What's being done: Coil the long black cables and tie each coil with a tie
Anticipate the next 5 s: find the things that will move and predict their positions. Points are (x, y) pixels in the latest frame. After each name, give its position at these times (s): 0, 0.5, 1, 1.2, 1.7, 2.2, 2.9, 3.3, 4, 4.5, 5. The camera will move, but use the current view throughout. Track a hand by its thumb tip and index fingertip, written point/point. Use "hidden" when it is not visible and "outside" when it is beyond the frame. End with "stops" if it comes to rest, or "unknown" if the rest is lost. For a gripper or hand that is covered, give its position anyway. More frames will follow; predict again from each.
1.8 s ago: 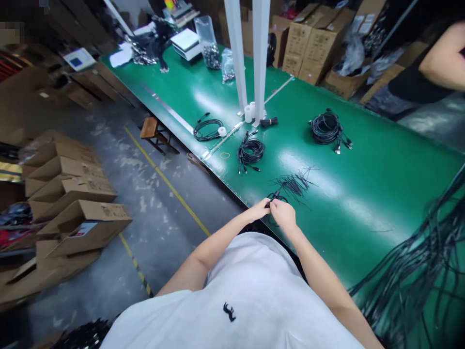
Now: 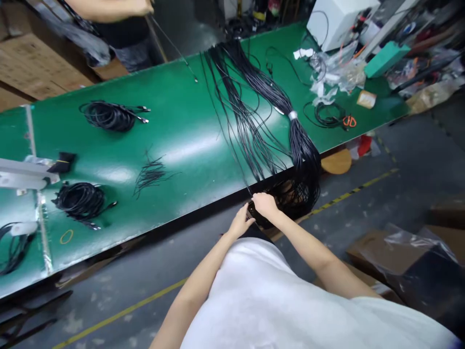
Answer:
black cable: (243, 182) (281, 229) (232, 221) (225, 252) (194, 241) (208, 266) (209, 265) (167, 269) (214, 263) (179, 271) (186, 273)
left hand: (253, 221)/(250, 206) (245, 234)/(245, 240) (225, 254)/(234, 248) (216, 266)/(227, 262) (171, 266)/(177, 257) (195, 281)/(205, 276) (206, 278)/(216, 275) (141, 277)/(149, 269) (190, 273)/(202, 275) (172, 273)/(181, 269) (146, 301)/(158, 292)

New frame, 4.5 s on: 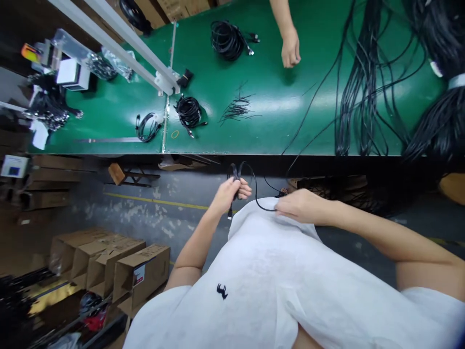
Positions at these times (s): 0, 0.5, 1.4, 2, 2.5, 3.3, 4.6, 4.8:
black cable: (243, 182) (243, 190) (222, 185) (252, 200) (229, 189) (249, 200) (224, 189) (228, 185)
left hand: (241, 180)/(243, 183) (223, 184)/(231, 184) (216, 178)/(220, 173) (237, 206)/(249, 203) (239, 188)/(242, 180) (258, 214)/(254, 218) (213, 195)/(219, 198) (220, 193)/(227, 198)
right hand: (275, 215)/(279, 215) (311, 167)/(311, 174) (312, 186)/(315, 190) (304, 164)/(304, 171) (289, 200)/(289, 201) (258, 204)/(250, 198) (230, 177)/(234, 184) (233, 176)/(236, 185)

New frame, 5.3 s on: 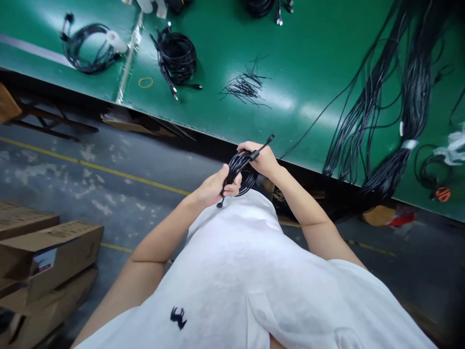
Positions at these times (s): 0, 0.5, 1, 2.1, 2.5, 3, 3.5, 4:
black cable: (242, 172) (227, 148) (223, 146) (213, 153) (212, 173) (221, 164) (224, 136) (223, 148)
black twist tie: hidden (262, 107) (264, 114) (216, 153) hidden hidden hidden hidden
left hand: (233, 165)/(237, 183) (231, 147)/(231, 154) (228, 142)/(228, 151) (217, 160)/(220, 158) (223, 161)/(219, 167) (231, 157)/(223, 162) (226, 135)/(227, 140) (226, 139)/(225, 142)
right hand: (241, 151)/(236, 152) (268, 115)/(268, 116) (271, 113)/(271, 114) (219, 162)/(221, 164) (215, 171)/(220, 166) (222, 162)/(231, 158) (222, 132)/(226, 133) unknown

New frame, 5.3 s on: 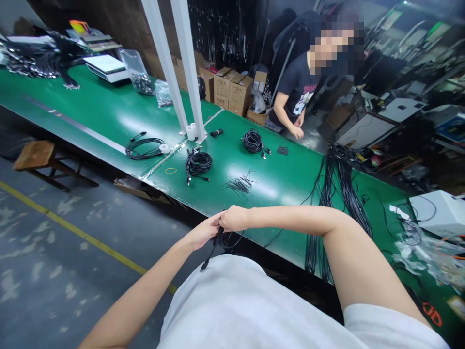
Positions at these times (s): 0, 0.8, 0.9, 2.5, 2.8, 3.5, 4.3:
black cable: (225, 238) (231, 232) (229, 224) (238, 213) (207, 188) (201, 160) (201, 160)
left hand: (221, 233)/(232, 213) (224, 230)/(225, 224) (224, 228)/(229, 212) (230, 201)/(231, 206) (194, 180)/(198, 182) (193, 155)/(196, 153) (229, 282)/(225, 275)
right hand: (223, 230)/(228, 227) (232, 221)/(232, 222) (228, 223)/(229, 223) (228, 205)/(235, 214) (224, 212)/(228, 222) (227, 268)/(224, 274) (288, 268)/(287, 271)

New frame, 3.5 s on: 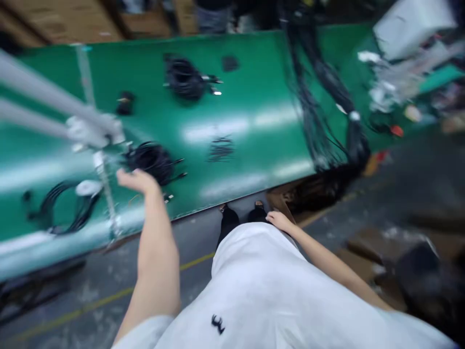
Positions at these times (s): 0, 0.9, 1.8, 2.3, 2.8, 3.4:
black cable: hidden (296, 159) (304, 237) (305, 244) (319, 252) (308, 246)
left hand: (139, 167)/(138, 159) (276, 226)/(269, 223) (289, 239)/(286, 243) (301, 254)/(297, 248) (327, 252)/(321, 246) (318, 242)/(312, 239)
right hand: (267, 219)/(268, 223) (301, 179)/(300, 181) unknown

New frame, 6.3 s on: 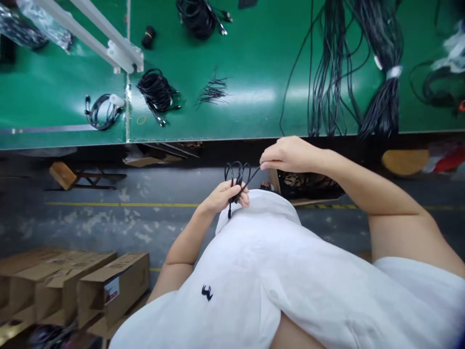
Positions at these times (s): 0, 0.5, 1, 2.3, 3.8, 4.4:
black cable: (238, 180) (203, 158) (253, 187) (201, 182) (210, 186) (245, 197)
left hand: (243, 189)/(247, 193) (191, 146)/(196, 152) (243, 189)/(245, 194) (208, 177)/(208, 164) (217, 180)/(222, 177) (252, 212)/(257, 217)
right hand: (260, 166)/(263, 168) (262, 184)/(265, 188) (255, 147)/(255, 154) (273, 195)/(270, 196) (283, 188)/(284, 190) (250, 190)/(240, 186)

